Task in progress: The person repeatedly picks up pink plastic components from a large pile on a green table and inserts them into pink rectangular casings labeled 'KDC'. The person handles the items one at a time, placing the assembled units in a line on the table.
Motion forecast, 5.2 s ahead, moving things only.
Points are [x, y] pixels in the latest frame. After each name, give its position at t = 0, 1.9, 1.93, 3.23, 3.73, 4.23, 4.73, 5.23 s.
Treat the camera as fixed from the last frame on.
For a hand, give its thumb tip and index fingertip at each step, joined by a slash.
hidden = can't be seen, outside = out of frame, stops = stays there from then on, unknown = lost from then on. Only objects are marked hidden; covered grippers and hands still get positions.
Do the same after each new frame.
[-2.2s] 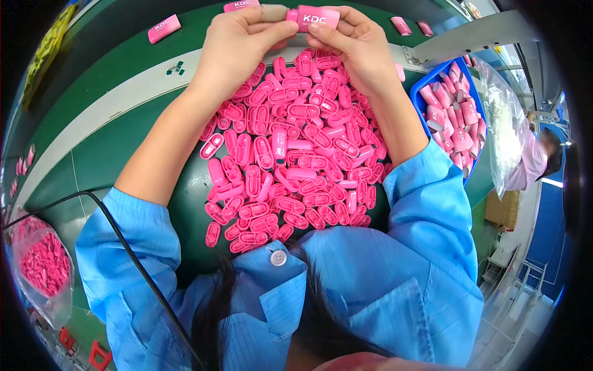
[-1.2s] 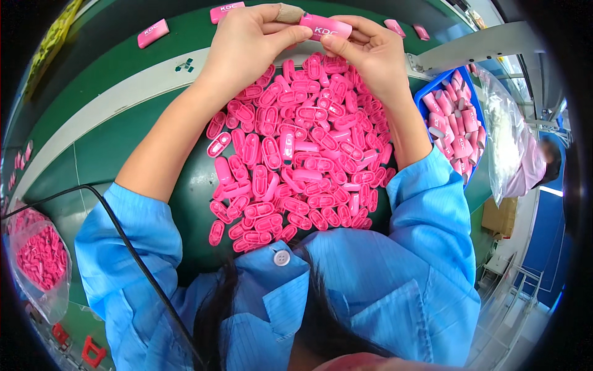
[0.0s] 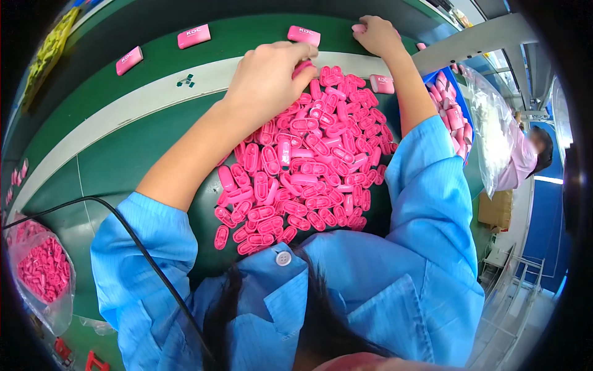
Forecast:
pink KDC casing: [359, 29] [291, 24] stops
pink KDC casing: [422, 46] hidden hidden [319, 42] [320, 43] [315, 45] [316, 43] [262, 27]
pink KDC casing: hidden hidden hidden [390, 35] [390, 35] [390, 35] [390, 35] [361, 25]
left hand: [312, 69]/[308, 54] [300, 67]/[295, 58] [299, 71]/[293, 68] [293, 43]/[296, 47] [292, 47]/[290, 36] [290, 49]/[286, 36] [303, 66]/[291, 27] [329, 81]/[327, 68]
right hand: [353, 29]/[359, 16] [332, 20]/[334, 16] [336, 15]/[340, 11] [325, 51]/[317, 41] [317, 49]/[309, 39] [316, 53]/[313, 38] [312, 48]/[316, 31] [360, 23]/[366, 20]

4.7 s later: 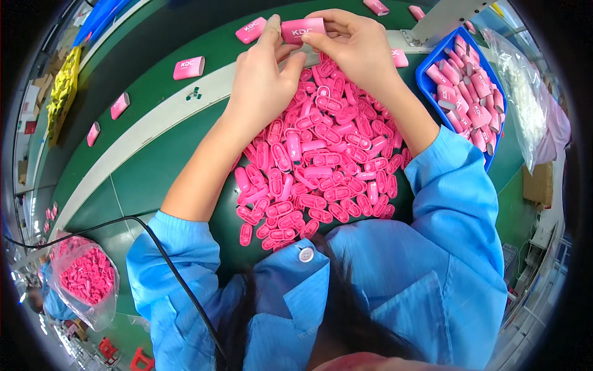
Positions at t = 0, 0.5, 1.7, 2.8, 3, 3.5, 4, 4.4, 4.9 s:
pink KDC casing: [303, 31] [241, 30] stops
pink KDC casing: [375, 6] [362, 1] [306, 40] [299, 23] [308, 14] [292, 18] stops
pink KDC casing: [417, 13] [417, 13] [417, 13] [417, 13] [417, 13] [339, 2] [339, 9] [352, 8] [318, 23]
pink oval plastic insert: hidden [339, 61] [284, 37] hidden hidden hidden hidden hidden hidden
pink oval plastic insert: hidden hidden hidden hidden hidden [297, 58] [309, 56] [302, 56] [289, 32]
left hand: [302, 56]/[281, 20] [336, 65]/[332, 52] [290, 49]/[285, 35] [290, 43]/[260, 6] [286, 68]/[274, 59] [293, 47]/[289, 45] [298, 55]/[297, 47] [307, 54]/[304, 43] [292, 41]/[290, 24]
right hand: [307, 35]/[309, 17] outside [316, 45]/[308, 31] [312, 23]/[313, 8] [321, 8]/outside [336, 6]/[338, 0] [337, 14]/[330, 7] [335, 12]/[331, 5] [329, 24]/[312, 22]

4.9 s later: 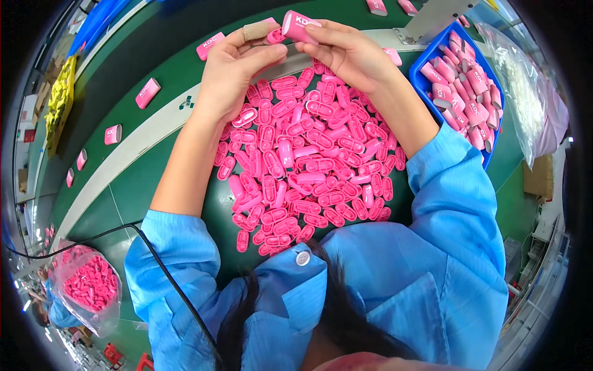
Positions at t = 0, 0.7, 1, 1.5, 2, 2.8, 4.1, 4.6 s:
pink KDC casing: [301, 27] [300, 38] [294, 38] [296, 36] [296, 40] [282, 19] [250, 27] [250, 27]
pink KDC casing: [376, 6] [376, 6] [376, 6] [376, 6] [376, 6] hidden [295, 32] [292, 40]
left hand: [279, 46]/[277, 29] [276, 41]/[276, 33] [279, 50]/[277, 43] [282, 45]/[271, 28] [281, 49]/[274, 33] [274, 63]/[272, 52] [275, 49]/[271, 40] [272, 49]/[266, 35]
right hand: [317, 26]/[300, 25] [306, 40]/[300, 30] [303, 41]/[296, 31] [309, 40]/[302, 25] [310, 44]/[303, 26] [292, 11]/[295, 4] [296, 36]/[290, 26] [300, 45]/[294, 32]

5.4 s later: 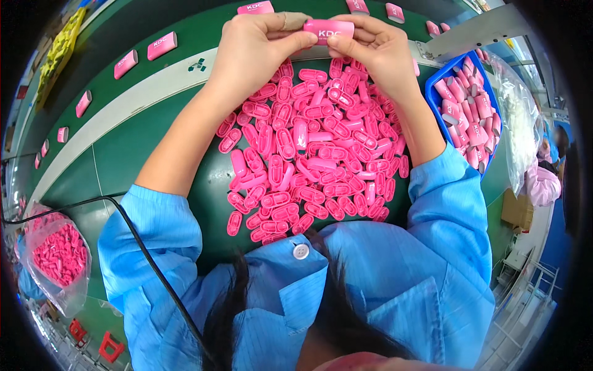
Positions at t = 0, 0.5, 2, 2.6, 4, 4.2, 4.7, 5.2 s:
pink KDC casing: [329, 32] [312, 8] hidden [226, 19] stops
pink KDC casing: [357, 6] hidden [325, 25] [325, 30] [291, 2] stops
pink KDC casing: [395, 13] [395, 13] [395, 13] [395, 13] [326, 20] stops
pink oval plastic insert: hidden hidden hidden hidden [297, 30] [294, 17] [302, 26] hidden
left hand: [310, 38]/[305, 20] [273, 21]/outside [303, 21]/[304, 14] [307, 38]/[304, 21] [300, 24]/[300, 26] [300, 29]/[297, 21] [305, 37]/[302, 30] [309, 33]/[303, 21]
right hand: [335, 38]/[332, 22] [316, 12]/[317, 4] [328, 28]/[321, 17] [332, 39]/[329, 20] [326, 29]/[324, 19] [326, 31]/[321, 22] [332, 35]/[327, 21] [332, 33]/[329, 18]

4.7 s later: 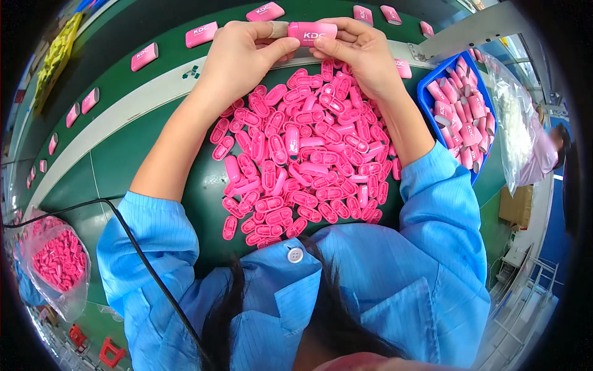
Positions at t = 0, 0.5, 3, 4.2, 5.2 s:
pink KDC casing: [313, 34] [314, 30] [188, 32] stops
pink KDC casing: [363, 15] [363, 15] [312, 35] [237, 24] [237, 24]
pink KDC casing: [390, 15] [390, 15] [390, 15] [320, 16] [312, 36]
pink oval plastic insert: hidden hidden hidden [286, 47] [291, 30]
left hand: [294, 43]/[292, 35] [298, 39]/[293, 27] [296, 43]/[296, 17] [288, 59]/[284, 39] [289, 42]/[290, 25]
right hand: [321, 40]/[316, 25] [322, 38]/[318, 22] [320, 40]/[315, 23] [327, 12]/outside [319, 42]/[317, 27]

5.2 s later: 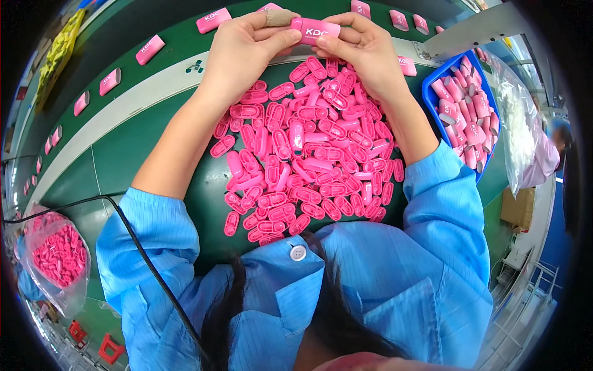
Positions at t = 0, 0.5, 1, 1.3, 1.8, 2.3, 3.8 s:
pink KDC casing: [318, 32] [315, 27] [293, 11] stops
pink KDC casing: [360, 9] [360, 9] [341, 8] [336, 13] [315, 32] [317, 31] [287, 10]
pink KDC casing: [398, 19] [398, 19] [398, 19] [398, 19] [398, 19] [398, 19] [318, 31]
pink oval plastic insert: hidden hidden [330, 66] [293, 45] [291, 26] [295, 27] hidden
left hand: [294, 37]/[295, 21] [304, 50]/[287, 12] [309, 74]/[322, 65] [300, 54]/[308, 22] [291, 34]/[294, 15] [296, 38]/[296, 21] [291, 32]/[296, 18]
right hand: [324, 38]/[323, 24] [316, 35]/[321, 19] outside [338, 11]/[339, 2] [326, 36]/[322, 25] [329, 38]/[324, 22] [321, 39]/[319, 20]

